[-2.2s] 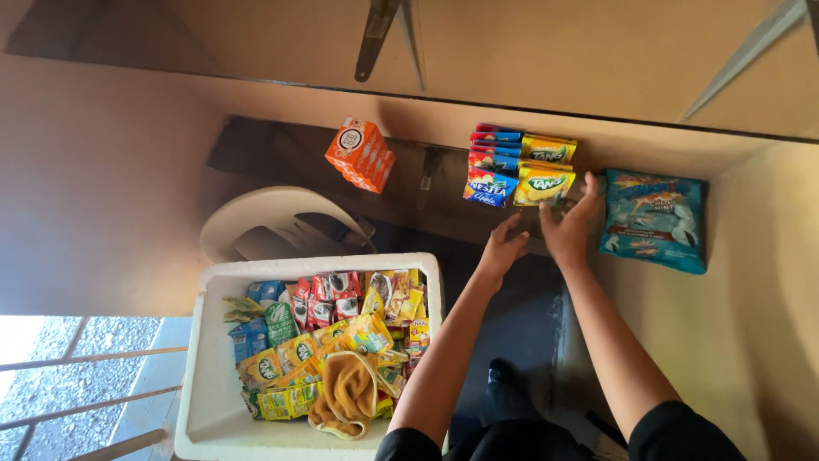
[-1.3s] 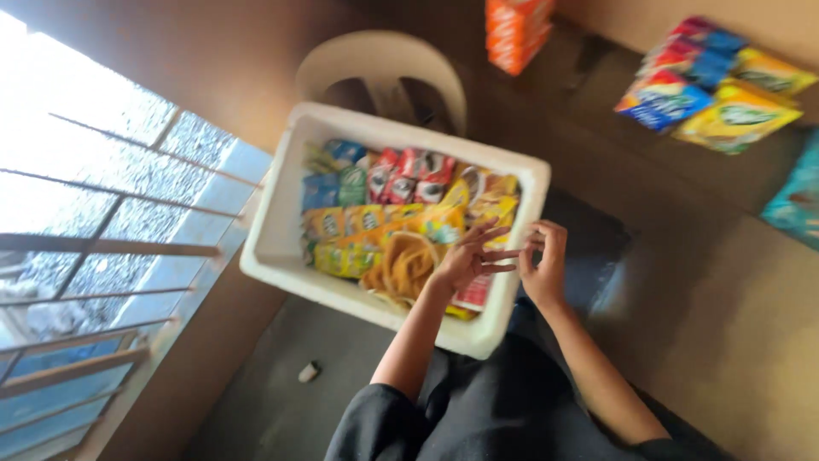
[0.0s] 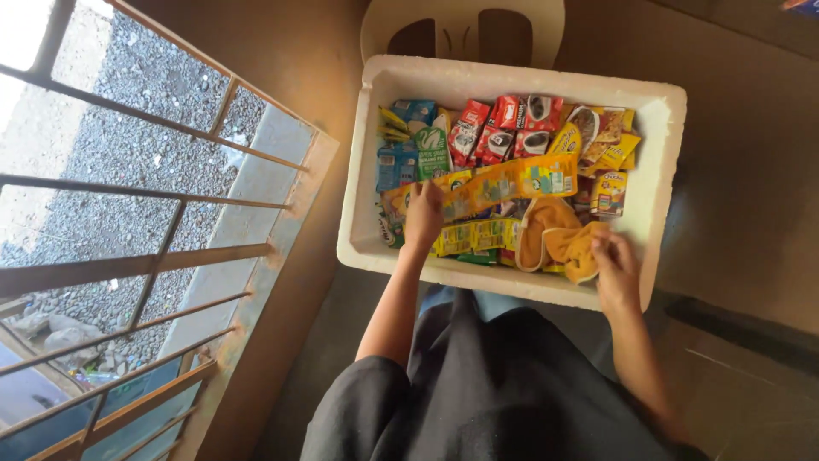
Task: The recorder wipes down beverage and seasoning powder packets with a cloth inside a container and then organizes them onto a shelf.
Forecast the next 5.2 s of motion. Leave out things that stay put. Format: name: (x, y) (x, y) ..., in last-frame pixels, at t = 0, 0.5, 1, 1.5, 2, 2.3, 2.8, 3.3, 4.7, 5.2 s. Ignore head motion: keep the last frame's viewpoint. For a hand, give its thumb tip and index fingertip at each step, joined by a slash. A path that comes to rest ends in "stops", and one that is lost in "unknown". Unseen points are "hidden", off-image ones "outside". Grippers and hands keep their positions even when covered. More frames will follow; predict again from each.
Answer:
orange cloth: (561, 239) (539, 236) (540, 229) (568, 261) (612, 252) (640, 275) (642, 272) (614, 249) (619, 280) (608, 276)
strip of yellow-orange Tang sachets: (493, 187) (486, 218) (484, 218) (509, 250) (512, 210) (521, 220) (533, 230) (547, 223) (562, 236) (563, 207)
left hand: (440, 199)/(439, 190) (511, 284)/(519, 279) (531, 288)/(546, 269) (463, 199)/(484, 199) (492, 195)/(490, 175) (483, 175)/(488, 165) (521, 205)/(528, 160) (589, 280)/(593, 212) (594, 223)/(603, 235) (518, 170)/(549, 165)
right hand: (598, 243)/(602, 235) (528, 233)/(512, 236) (518, 232)/(514, 232) (550, 269)/(547, 260) (649, 240)/(654, 220) (681, 263)/(670, 230) (647, 259)/(643, 228) (605, 240)/(604, 222) (580, 235)/(594, 226) (586, 242)/(585, 224)

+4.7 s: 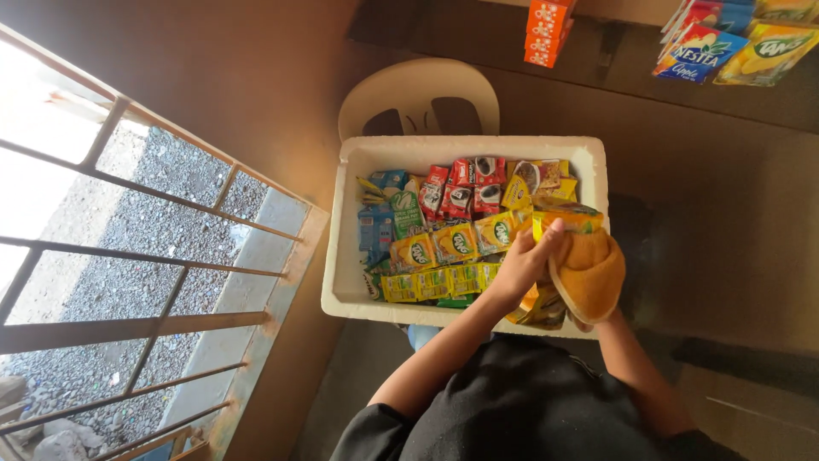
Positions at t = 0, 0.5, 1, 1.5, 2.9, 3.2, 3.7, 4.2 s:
orange cloth: (587, 273) (576, 269) (585, 258) (538, 262) (599, 246) (588, 222) (613, 220) (557, 230)
strip of yellow-orange Tang sachets: (518, 234) (507, 205) (521, 248) (493, 200) (540, 195) (523, 216) (492, 194) (505, 197)
left hand: (558, 226)/(572, 237) (481, 188)/(511, 181) (526, 229)/(551, 235) (464, 170)/(505, 156) (537, 183)/(555, 149) (536, 205)/(550, 198) (479, 172)/(511, 155) (484, 172)/(527, 175)
right hand: (556, 243)/(568, 233) (561, 248)/(560, 232) (565, 234)/(559, 227) (510, 270)/(523, 236) (544, 248)/(553, 192) (554, 217)/(566, 199) (592, 215)/(597, 185) (512, 248)/(531, 199)

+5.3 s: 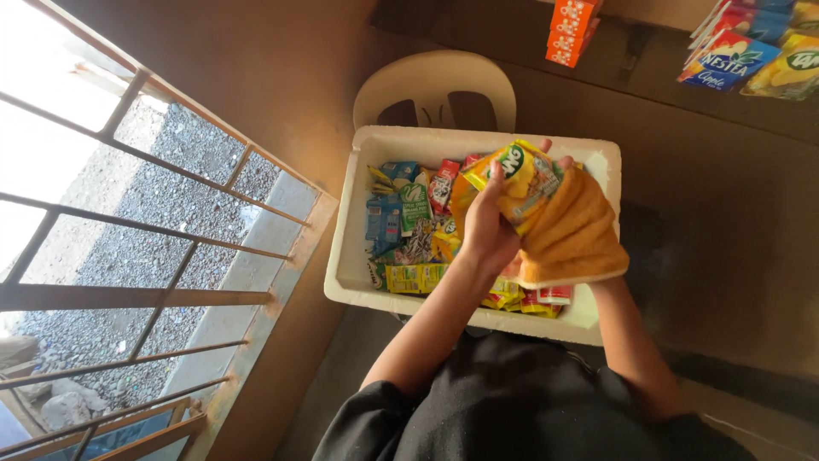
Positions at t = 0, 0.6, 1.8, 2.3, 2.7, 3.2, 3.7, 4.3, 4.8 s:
orange cloth: (572, 236) (574, 230) (575, 247) (563, 257) (550, 253) (549, 238) (540, 261) (558, 248) (574, 261)
strip of yellow-orange Tang sachets: (517, 183) (526, 202) (525, 202) (509, 214) (516, 192) (507, 211) (505, 196) (520, 222) (496, 210)
left hand: (495, 159)/(547, 145) (534, 201)/(549, 209) (519, 175)/(536, 173) (503, 179)/(529, 175) (494, 155)/(541, 150) (515, 202)/(518, 230) (485, 170)/(525, 160) (536, 238)/(541, 234) (466, 170)/(510, 169)
right hand: (579, 213)/(592, 180) (559, 215)/(570, 194) (568, 221)/(561, 210) (539, 251)/(546, 228) (532, 247)/(531, 228) (545, 217)/(551, 201) (523, 237)/(547, 211) (542, 237)/(552, 219) (516, 278)/(527, 237)

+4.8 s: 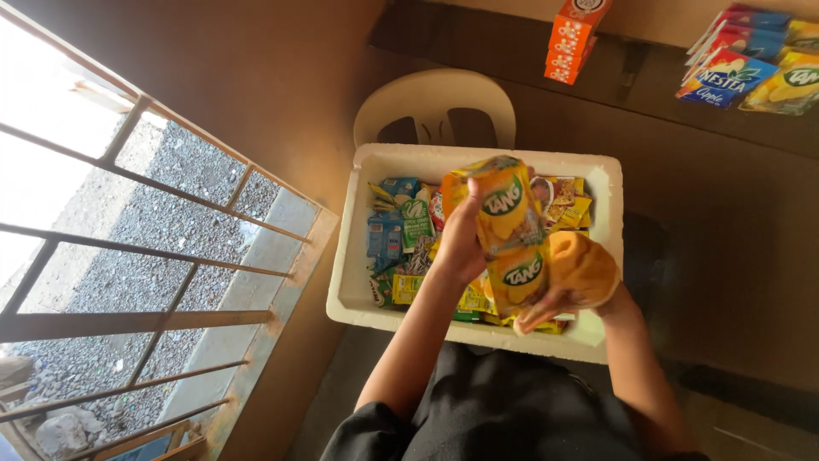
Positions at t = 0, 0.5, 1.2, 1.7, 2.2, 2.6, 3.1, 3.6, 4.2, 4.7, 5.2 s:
orange cloth: (581, 269) (556, 262) (535, 287) (543, 307) stops
strip of yellow-orange Tang sachets: (502, 220) (506, 202) (479, 219) (506, 252) (533, 242) (527, 234) (527, 235) (533, 236) (544, 249) stops
left hand: (471, 182)/(514, 179) (512, 192)/(545, 202) (475, 191)/(487, 200) (513, 246)/(507, 237) (535, 232)/(529, 219) (524, 212)/(493, 205) (528, 215)/(506, 199) (529, 218)/(534, 213) (544, 232)/(545, 229) stops
right hand: (523, 287)/(532, 246) (522, 266)/(531, 232) (538, 285)/(534, 270) (539, 248)/(530, 204) (570, 232)/(559, 205) (558, 234)/(552, 221) (556, 228)/(556, 226) (562, 228)/(563, 212) (574, 223)/(574, 239) (571, 229)/(568, 238) (568, 236)/(567, 227)

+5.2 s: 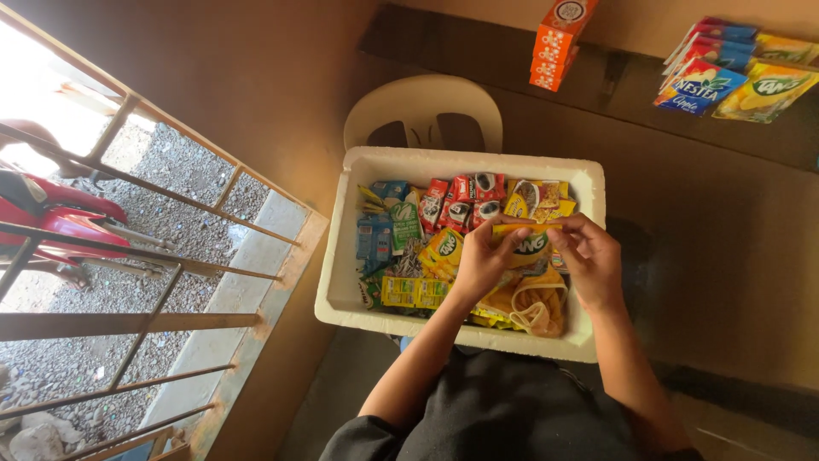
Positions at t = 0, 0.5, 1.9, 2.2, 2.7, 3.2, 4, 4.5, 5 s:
strip of yellow-orange Tang sachets: (526, 248) (535, 235) (528, 242) (533, 243) (514, 206) (516, 234) (514, 212) (508, 226) (499, 212)
left hand: (526, 231)/(529, 227) (536, 246)/(527, 217) (527, 244)/(510, 203) (532, 254)/(506, 210) (513, 213)/(508, 193) (515, 235)/(504, 211) (513, 214)/(485, 172) (508, 225)/(493, 194) (486, 210)/(480, 184)
right hand: (552, 234)/(552, 226) (569, 219)/(572, 214) (566, 233)/(557, 212) (568, 222)/(547, 212) (506, 288)/(495, 259) (553, 239)/(544, 226) (541, 240)/(538, 230) (555, 231)/(537, 221) (524, 255)/(524, 250)

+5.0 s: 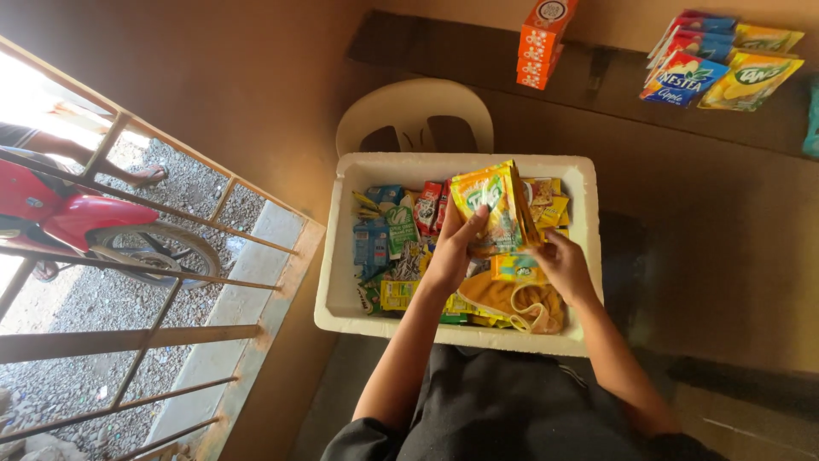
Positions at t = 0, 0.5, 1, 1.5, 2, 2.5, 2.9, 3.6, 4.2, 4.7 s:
strip of yellow-orange Tang sachets: (495, 210) (501, 229) (504, 241) (511, 243) (516, 245) (525, 255) (528, 267) (481, 277) (536, 247) (674, 141)
left hand: (481, 209)/(474, 183) (493, 227)/(490, 204) (483, 240)/(490, 215) (485, 239)/(498, 220) (480, 233)/(515, 236) (499, 241)/(533, 245) (506, 258)/(532, 259) (465, 261)/(493, 266) (546, 250)/(517, 221) (660, 168)/(644, 109)
right hand: (523, 252)/(523, 246) (541, 239)/(532, 222) (537, 256)/(531, 241) (549, 246)/(566, 196) (521, 303)/(559, 201) (506, 293)/(553, 213) (505, 310)/(552, 219) (450, 317)/(494, 229) (540, 268)/(572, 228) (665, 160)/(721, 115)

